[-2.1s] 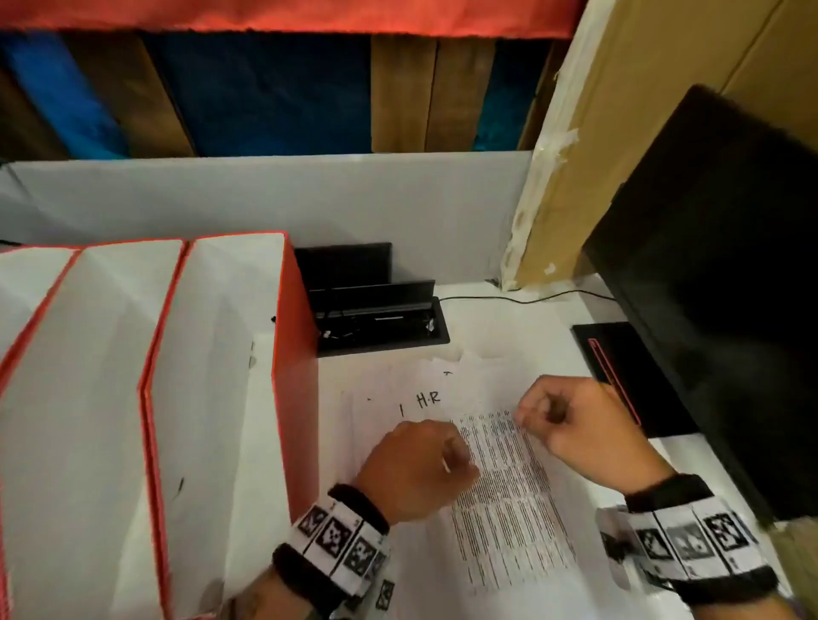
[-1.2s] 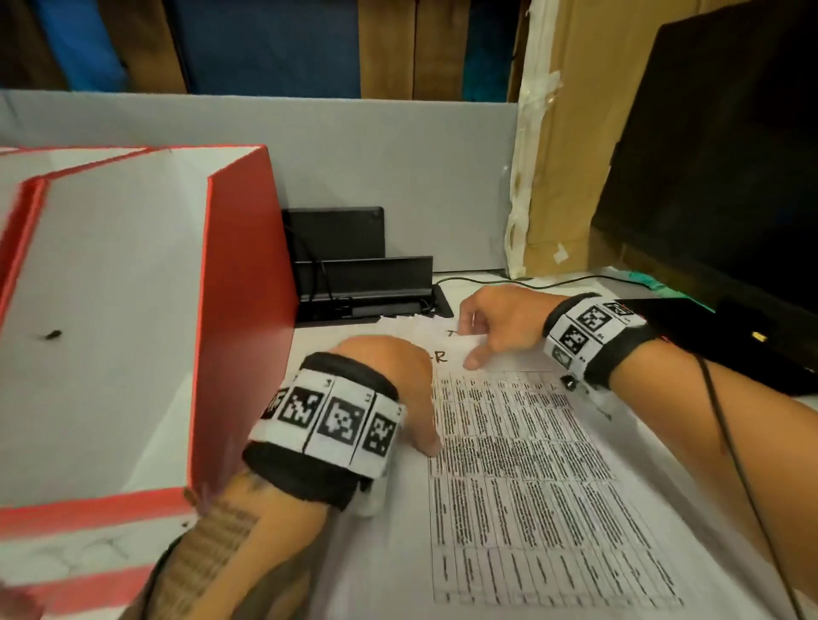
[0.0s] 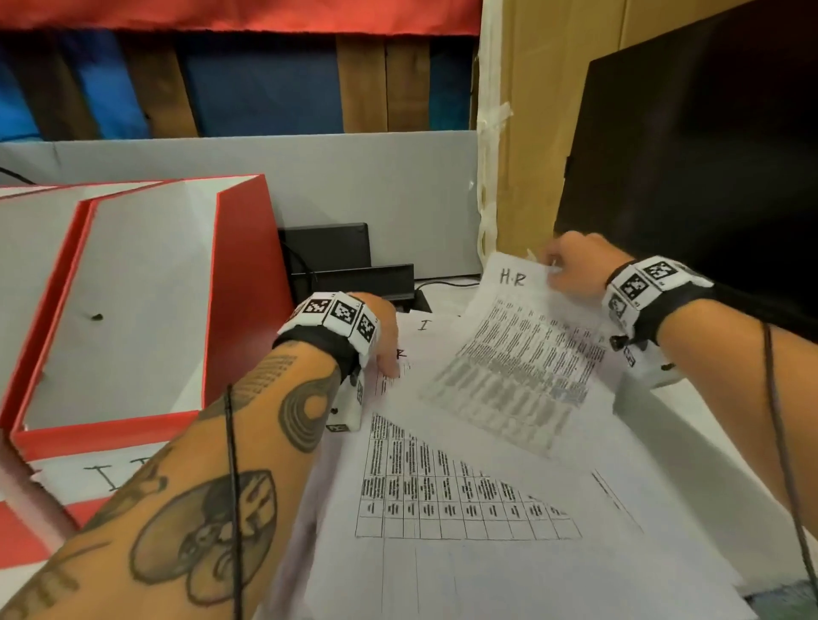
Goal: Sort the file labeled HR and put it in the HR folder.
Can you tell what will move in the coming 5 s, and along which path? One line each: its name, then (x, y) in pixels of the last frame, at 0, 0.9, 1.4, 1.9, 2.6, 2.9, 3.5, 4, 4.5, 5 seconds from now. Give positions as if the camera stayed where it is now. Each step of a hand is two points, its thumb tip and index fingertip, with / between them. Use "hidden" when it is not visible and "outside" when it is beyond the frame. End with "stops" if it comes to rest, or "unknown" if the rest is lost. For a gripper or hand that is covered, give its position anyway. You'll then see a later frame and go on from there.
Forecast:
printed sheets labeled H.R: (518, 371) (491, 282) (386, 125) (459, 338) (486, 305) (540, 293) (518, 342) (548, 316) (583, 326) (544, 246)
left hand: (396, 377)/(384, 346) (483, 224)/(450, 203) (327, 57)/(296, 68) (435, 286)/(416, 288) (426, 277)/(424, 265) (389, 360)/(373, 337) (403, 264)/(398, 273) (374, 376)/(346, 345) (386, 370)/(383, 345) (409, 236)/(400, 271)
right hand: (556, 275)/(545, 277) (572, 204)/(567, 197) (455, 373)/(455, 342) (513, 260)/(500, 245) (524, 260)/(519, 249) (581, 252)/(570, 233) (546, 277)/(526, 263) (590, 260)/(576, 241) (609, 264)/(589, 235) (608, 187)/(609, 176)

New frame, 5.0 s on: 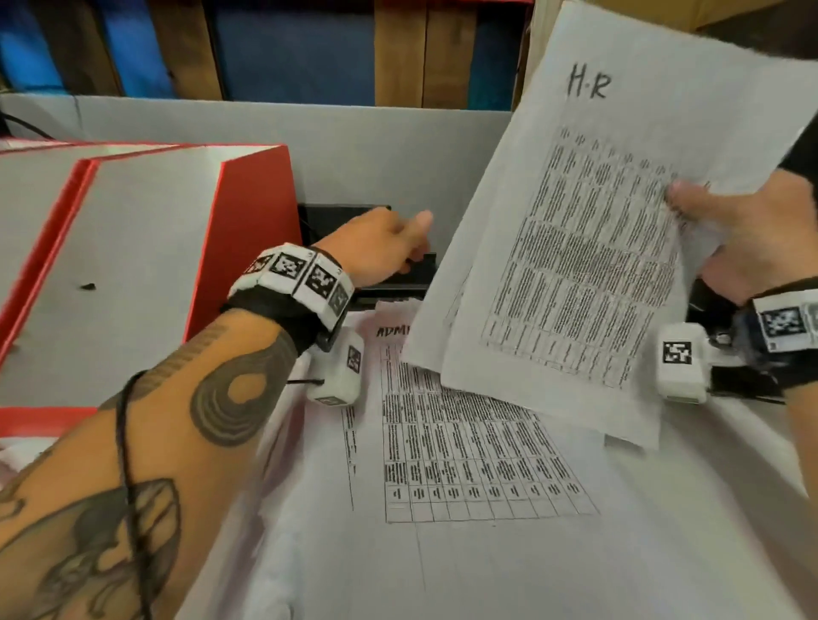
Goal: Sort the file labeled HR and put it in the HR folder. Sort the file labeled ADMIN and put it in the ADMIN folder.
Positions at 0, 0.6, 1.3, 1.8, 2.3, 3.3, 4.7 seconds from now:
printed sheets labeled H.R: (588, 249) (514, 144) (486, 211) (555, 297) (588, 325) (539, 285) (455, 281)
printed sheets labeled ADMIN: (470, 441) (470, 441) (470, 441) (470, 441) (470, 441) (470, 441) (480, 403)
left hand: (434, 225)/(421, 263) (462, 123)/(450, 110) (436, 208)/(419, 192) (458, 324)/(424, 269) (488, 394)/(473, 329) (475, 420)/(468, 351) (421, 303)/(416, 279)
right hand: (671, 187)/(673, 174) (592, 137)/(583, 108) (540, 229)/(537, 208) (598, 328)/(585, 308) (666, 356)/(657, 347) (584, 311)/(581, 305) (496, 307)/(495, 288)

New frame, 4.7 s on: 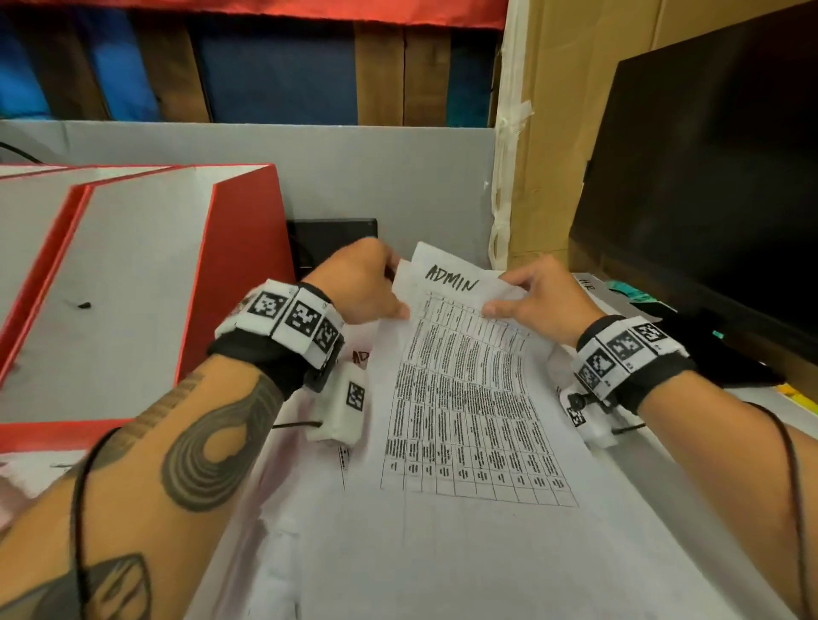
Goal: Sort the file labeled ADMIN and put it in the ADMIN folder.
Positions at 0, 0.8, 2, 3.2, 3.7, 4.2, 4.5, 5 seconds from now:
printed sheets labeled ADMIN: (467, 403) (523, 414) (500, 424) (574, 435) (629, 474) (552, 378) (490, 265) (457, 227)
left hand: (409, 311)/(403, 289) (423, 297)/(439, 298) (379, 287)/(389, 291) (398, 339)/(388, 338) (444, 405)/(414, 369) (462, 250)/(446, 284) (426, 192)/(414, 193) (423, 205)/(408, 191)
right hand: (480, 313)/(478, 295) (488, 307)/(502, 291) (471, 321)/(467, 295) (564, 318)/(543, 293) (608, 309)/(617, 315) (545, 281)/(541, 265) (564, 158)/(610, 126) (533, 198)/(535, 176)

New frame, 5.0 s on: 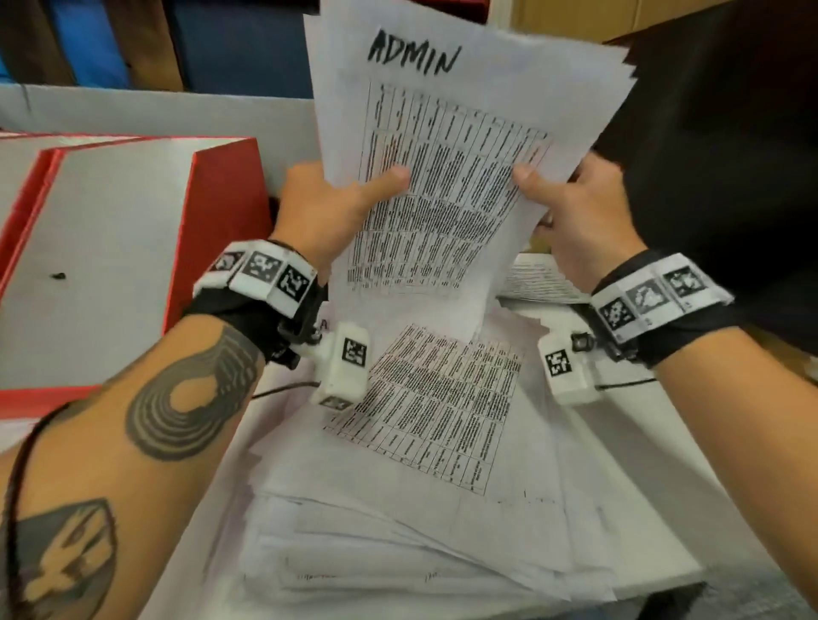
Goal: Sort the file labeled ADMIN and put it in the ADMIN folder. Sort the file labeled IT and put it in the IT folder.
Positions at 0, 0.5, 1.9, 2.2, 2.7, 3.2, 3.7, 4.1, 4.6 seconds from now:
printed sheets labeled ADMIN: (441, 198) (434, 208) (529, 317) (562, 308) (564, 320) (555, 314) (556, 296) stops
printed sheets labeled I.T: (435, 407) (435, 407) (435, 407) (435, 407) (435, 407) (435, 407) (420, 404) (369, 406) (353, 370)
left hand: (407, 177)/(392, 163) (413, 205)/(388, 190) (419, 281)/(408, 284) (464, 272)/(446, 280) (461, 284)/(448, 289) (453, 266)/(435, 275) (407, 350)/(414, 303) (358, 345)/(351, 296) (341, 236)/(330, 215)
right hand: (514, 172)/(517, 151) (501, 191)/(512, 158) (599, 288)/(594, 295) (596, 309)/(610, 308) (571, 335)/(580, 316) (570, 342)/(571, 316) (495, 404)/(528, 395) (447, 410)/(473, 391) (457, 385)/(473, 372)

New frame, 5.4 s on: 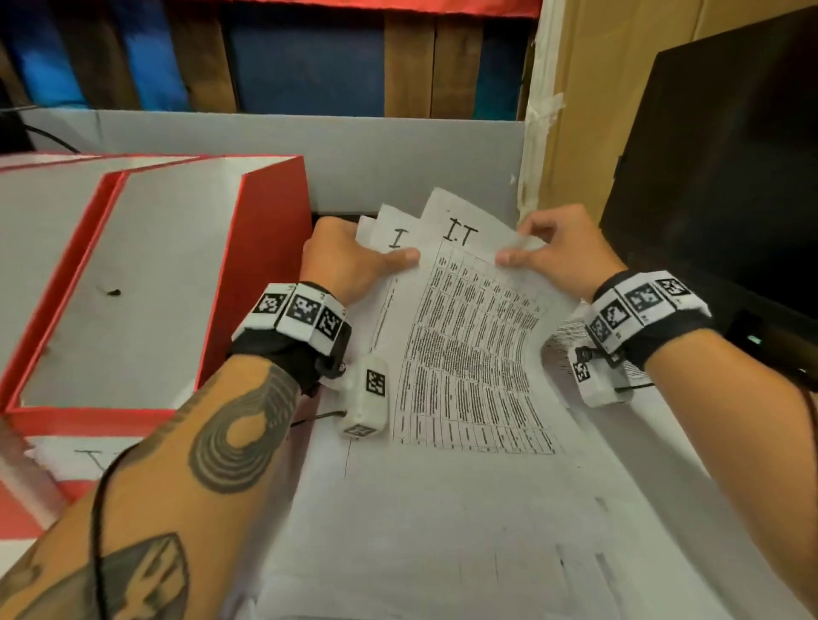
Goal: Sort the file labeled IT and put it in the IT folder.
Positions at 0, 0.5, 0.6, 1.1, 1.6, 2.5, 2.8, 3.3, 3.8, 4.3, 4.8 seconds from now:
printed sheets labeled I.T: (473, 358) (486, 379) (494, 402) (492, 393) (492, 391) (561, 394) (526, 394) (562, 414) (488, 318) (466, 189) (449, 189)
left hand: (422, 250)/(395, 256) (421, 257)/(389, 244) (424, 257)/(392, 245) (363, 262)/(372, 243) (404, 261)/(400, 261) (394, 239)/(428, 235) (437, 249)/(430, 258) (389, 240)/(390, 193) (440, 194)/(441, 209) (422, 77)/(415, 67) (397, 95)/(378, 90)
right hand: (496, 256)/(512, 252) (530, 272)/(528, 265) (501, 288)/(511, 281) (479, 278)/(497, 279) (510, 274)/(505, 256) (564, 256)/(554, 252) (527, 263)/(522, 255) (548, 301)/(545, 297) (502, 190)/(517, 186) (561, 91)/(592, 90) (522, 124)/(534, 127)

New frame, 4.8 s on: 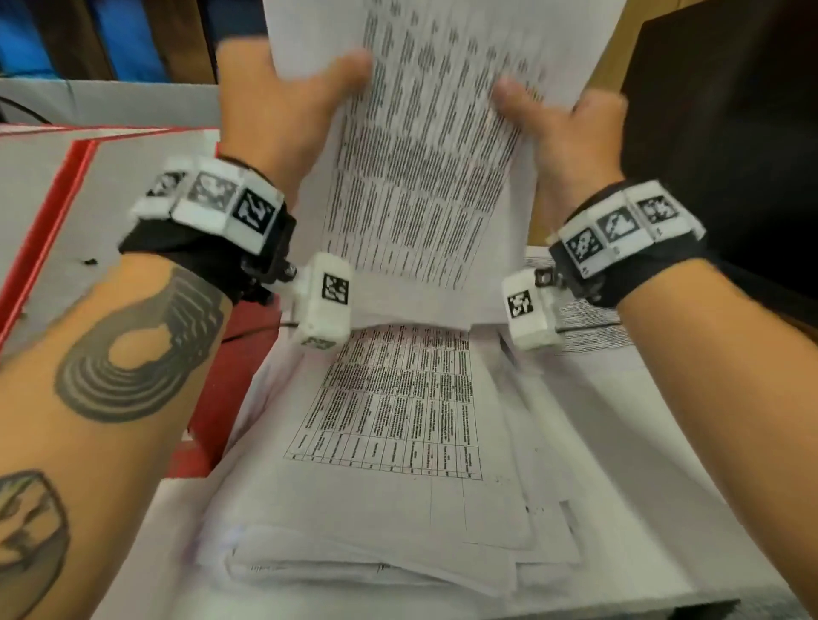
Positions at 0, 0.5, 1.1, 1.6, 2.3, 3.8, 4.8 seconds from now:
printed sheets labeled I.T: (422, 153) (431, 152) (418, 184) (486, 187) (705, 430) (634, 380) (634, 380)
single printed sheet labeled I.T: (394, 399) (394, 399) (394, 399) (394, 399) (394, 399) (382, 378) (508, 395)
left hand: (368, 55)/(349, 50) (379, 77)/(356, 58) (385, 186)/(365, 167) (413, 179)/(383, 187) (527, 340)/(519, 340) (368, 256)/(366, 241) (351, 303)/(342, 261)
right hand: (497, 88)/(510, 93) (483, 87)/(505, 83) (459, 209)/(470, 182) (642, 79)/(721, 18) (640, 329)/(611, 315) (422, 291)/(424, 263) (509, 290)/(512, 294)

